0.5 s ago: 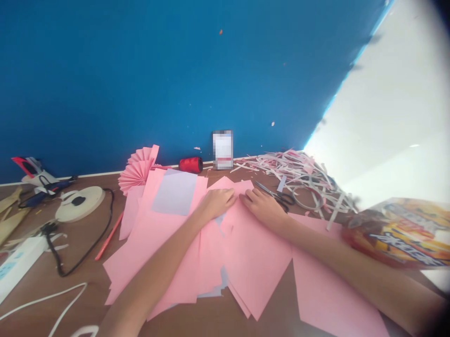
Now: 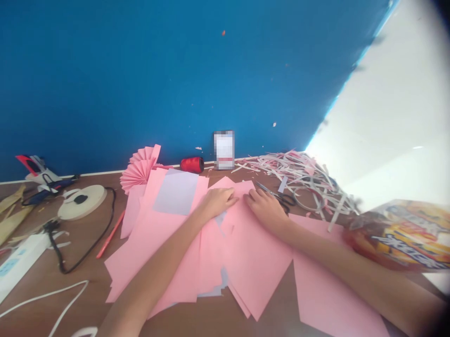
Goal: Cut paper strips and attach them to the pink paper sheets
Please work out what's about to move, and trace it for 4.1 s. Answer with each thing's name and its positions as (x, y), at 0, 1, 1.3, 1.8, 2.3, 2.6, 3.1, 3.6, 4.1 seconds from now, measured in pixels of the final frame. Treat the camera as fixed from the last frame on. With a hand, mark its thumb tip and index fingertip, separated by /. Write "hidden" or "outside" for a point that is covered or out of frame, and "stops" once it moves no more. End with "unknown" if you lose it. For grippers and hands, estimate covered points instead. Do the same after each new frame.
small folded pink paper: (242, 188) (241, 188) (241, 189) (241, 189) (242, 188) (242, 188) (240, 190) (233, 186) (239, 189)
left hand: (236, 198)/(228, 201) (235, 196)/(233, 195) (235, 195)/(232, 196) (235, 196)/(231, 197) (235, 196)/(232, 197) (236, 196)/(232, 196) (237, 199)/(230, 205) (241, 204)/(236, 195) (228, 191)/(237, 181)
right hand: (252, 204)/(248, 201) (254, 206)/(245, 200) (255, 205)/(246, 200) (254, 205)/(244, 199) (254, 206)/(245, 200) (254, 204)/(244, 198) (251, 201)/(248, 200) (249, 203)/(242, 199) (260, 200)/(252, 188)

